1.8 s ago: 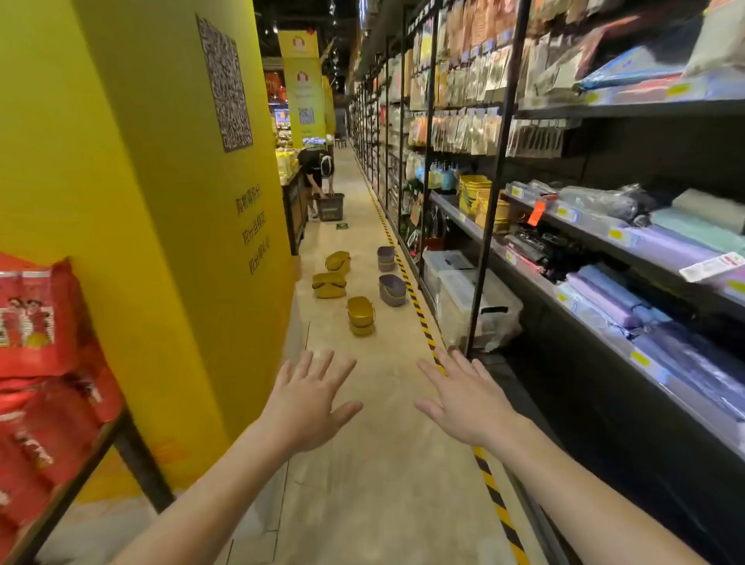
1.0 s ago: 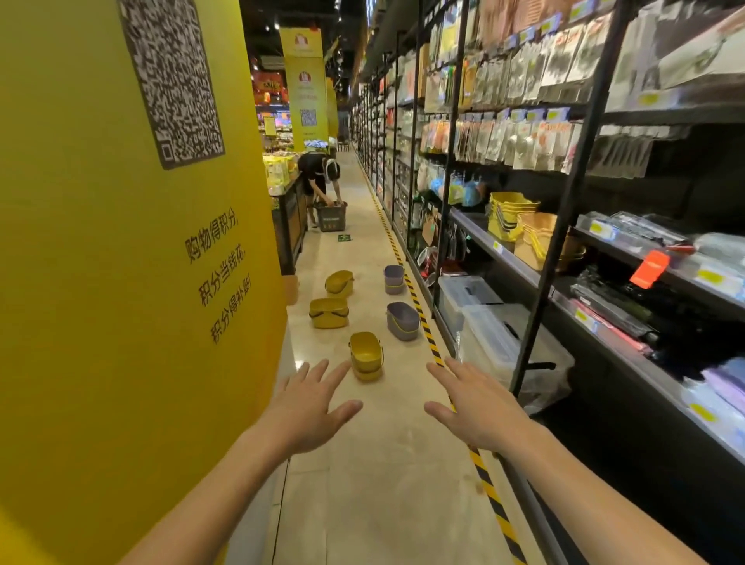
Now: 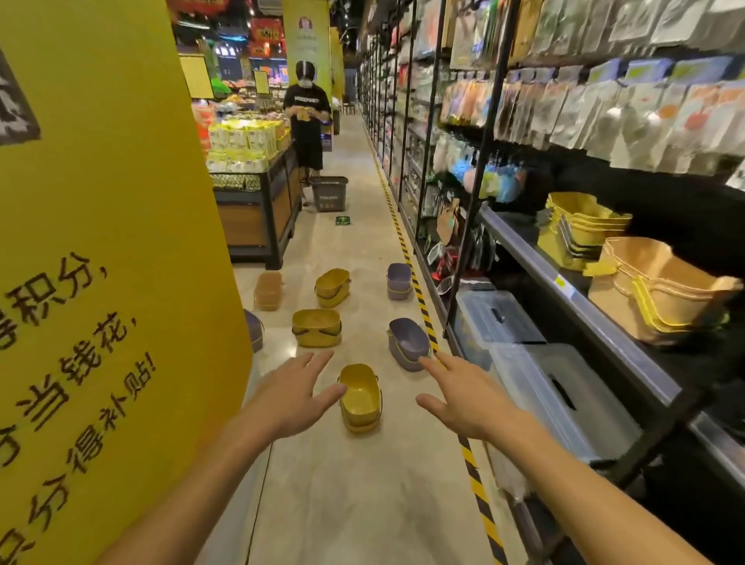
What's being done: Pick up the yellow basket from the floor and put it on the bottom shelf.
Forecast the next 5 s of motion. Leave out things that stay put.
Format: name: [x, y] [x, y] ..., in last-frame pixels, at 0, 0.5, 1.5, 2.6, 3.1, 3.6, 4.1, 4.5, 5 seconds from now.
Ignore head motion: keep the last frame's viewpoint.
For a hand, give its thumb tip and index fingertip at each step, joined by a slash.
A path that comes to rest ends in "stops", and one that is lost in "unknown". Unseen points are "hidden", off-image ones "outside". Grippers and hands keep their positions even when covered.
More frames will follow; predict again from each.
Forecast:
yellow basket with grey handles: [360, 396] [360, 396] [360, 396] [358, 395] [367, 381] [425, 260] [470, 197] [488, 202] [514, 294]
left hand: [348, 379]/[331, 344] [366, 305]/[354, 287] [348, 284]/[347, 282] [358, 359]/[354, 360] [362, 345]/[362, 352] [397, 228]/[398, 243] [442, 156]/[450, 174] [472, 152]/[490, 174] [523, 208]/[548, 238]
right hand: [414, 392]/[419, 351] [410, 319]/[412, 297] [376, 309]/[388, 310] [378, 399]/[379, 419] [391, 388]/[388, 396] [459, 266]/[450, 267] [520, 181]/[516, 196] [533, 189]/[529, 203] [548, 317]/[536, 317]

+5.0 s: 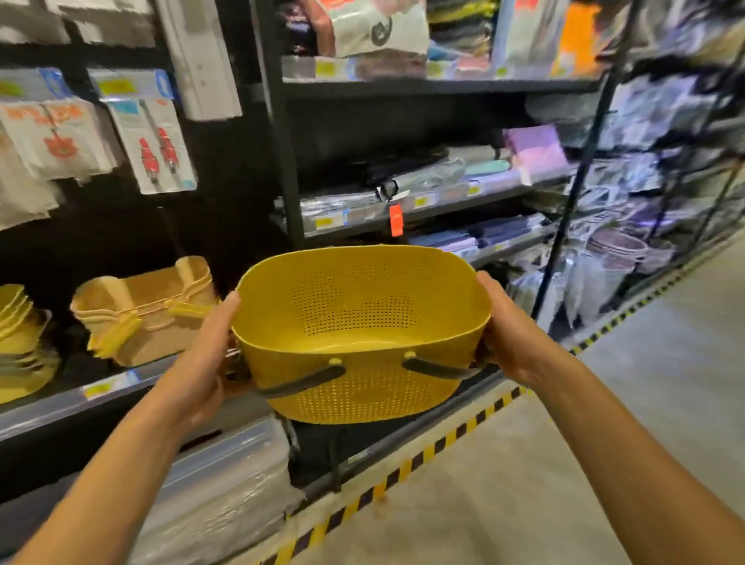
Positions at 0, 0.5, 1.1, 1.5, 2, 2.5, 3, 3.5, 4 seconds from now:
yellow basket with grey handles: [362, 332] [573, 312] [627, 263] [641, 243] [639, 243] [553, 284] [490, 366] [466, 417] [466, 420]
left hand: [244, 288]/[262, 294] [506, 261]/[501, 275] [566, 221]/[566, 234] [593, 203]/[580, 223] [593, 225]/[585, 233] [512, 288]/[512, 295] [458, 383]/[463, 383] [440, 431]/[447, 427] [441, 432]/[440, 432]
right hand: [472, 272]/[448, 290] [691, 271]/[655, 285] [743, 236]/[714, 253] [743, 218]/[715, 236] [694, 218]/[677, 226] [583, 266]/[571, 271] [508, 342]/[503, 356] [486, 398]/[482, 402] [486, 403]/[480, 405]

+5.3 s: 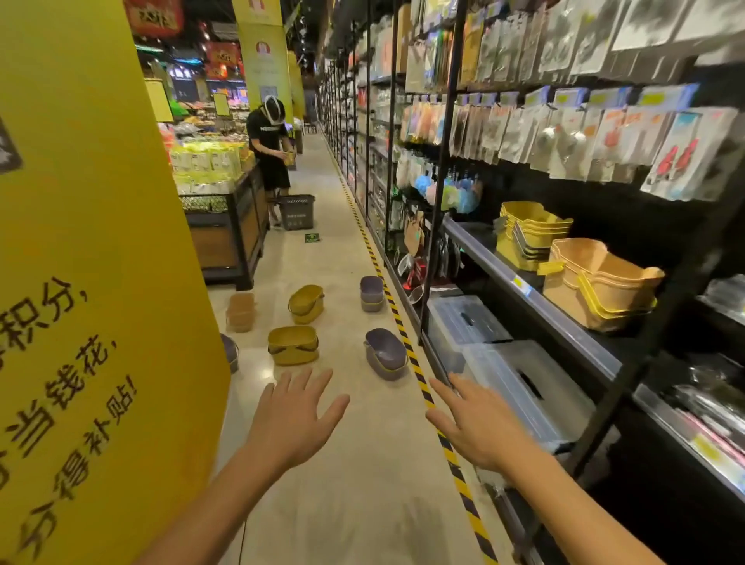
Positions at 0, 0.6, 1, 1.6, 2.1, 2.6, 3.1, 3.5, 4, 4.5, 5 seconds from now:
yellow basket with grey handles: [293, 345] [293, 345] [293, 345] [293, 345] [293, 345] [293, 345] [293, 345] [293, 345] [295, 336] [302, 238] [331, 174]
left hand: [342, 391]/[327, 365] [312, 299]/[296, 297] [330, 259]/[311, 256] [289, 220]/[277, 218] [279, 210]/[270, 208] [283, 207]/[274, 213] [266, 258]/[263, 264] [269, 313]/[263, 320] [271, 323]/[275, 325] [278, 224]/[282, 230] [305, 157]/[312, 165]
right hand: [425, 402]/[430, 374] [378, 310]/[380, 299] [377, 256]/[374, 253] [324, 217]/[325, 217] [307, 214]/[310, 209] [306, 215]/[308, 212] [304, 257]/[310, 262] [311, 312]/[317, 318] [317, 319]/[316, 322] [326, 228]/[325, 233] [359, 164]/[358, 171]

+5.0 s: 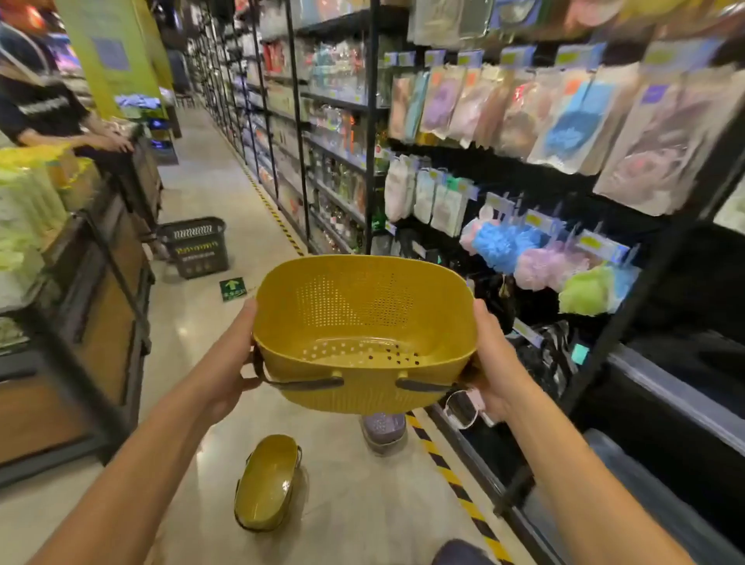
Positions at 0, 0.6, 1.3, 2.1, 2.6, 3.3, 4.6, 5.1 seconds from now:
yellow basket with grey handles: [364, 332] [604, 408] hidden hidden hidden hidden hidden hidden
left hand: [257, 293]/[279, 301] [504, 292]/[514, 316] unknown
right hand: [475, 294]/[452, 304] outside unknown

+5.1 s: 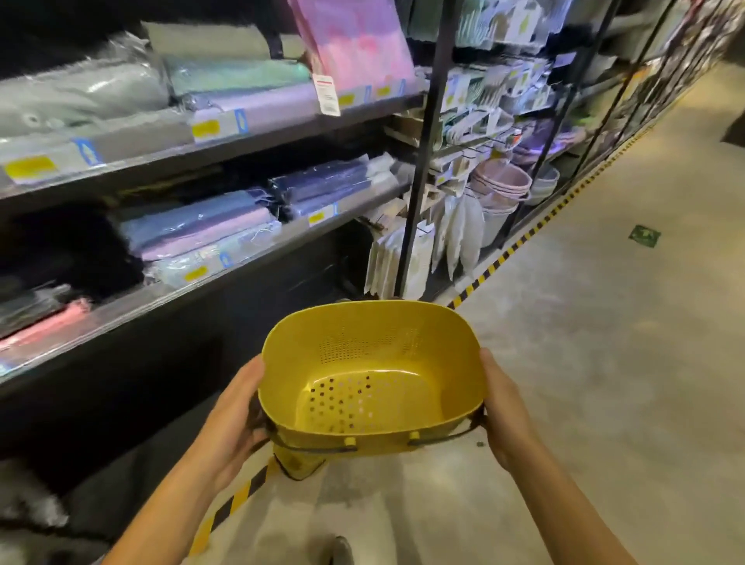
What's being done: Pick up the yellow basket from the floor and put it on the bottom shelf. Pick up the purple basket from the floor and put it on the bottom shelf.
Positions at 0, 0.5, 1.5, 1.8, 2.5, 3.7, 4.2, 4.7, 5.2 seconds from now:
yellow basket with grey handles: [372, 377] [308, 359] [313, 425] [313, 424] [295, 438] stops
left hand: [269, 359]/[288, 355] [237, 370]/[249, 364] [272, 445]/[270, 445] [273, 440]/[270, 442] [50, 518]/[2, 563] unknown
right hand: [480, 344]/[452, 350] [376, 325]/[362, 335] [348, 392]/[341, 395] [345, 391]/[339, 394] [129, 427]/[102, 421] unknown

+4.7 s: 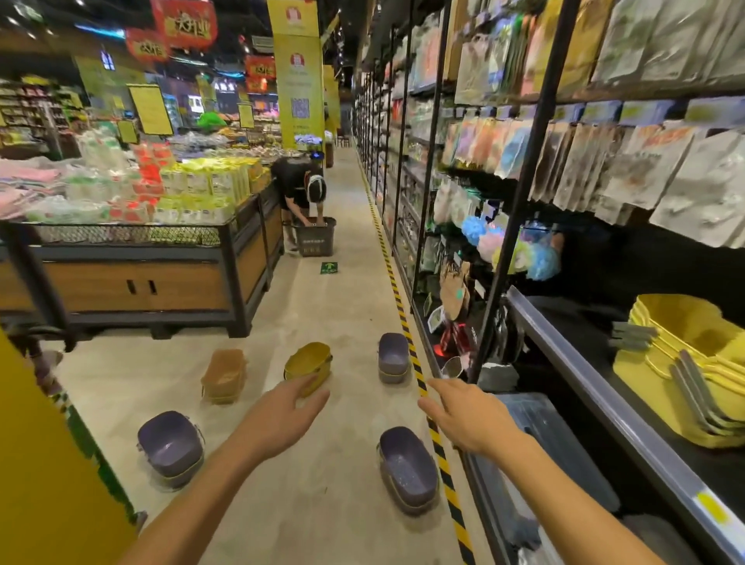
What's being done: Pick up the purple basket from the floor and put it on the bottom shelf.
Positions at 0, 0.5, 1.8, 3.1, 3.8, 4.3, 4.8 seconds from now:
purple basket with yellow handles: [409, 468] [409, 468] [409, 468] [405, 463] [447, 379] [416, 441] outside
left hand: [329, 389]/[319, 372] [302, 314]/[302, 306] [419, 278]/[424, 281] [399, 424]/[403, 439] [454, 328]/[456, 352] [482, 352]/[465, 389] outside
right hand: [420, 399]/[429, 383] [375, 336]/[388, 331] [452, 302]/[467, 310] [432, 485]/[430, 483] [465, 403]/[469, 409] [338, 494]/[364, 494] outside

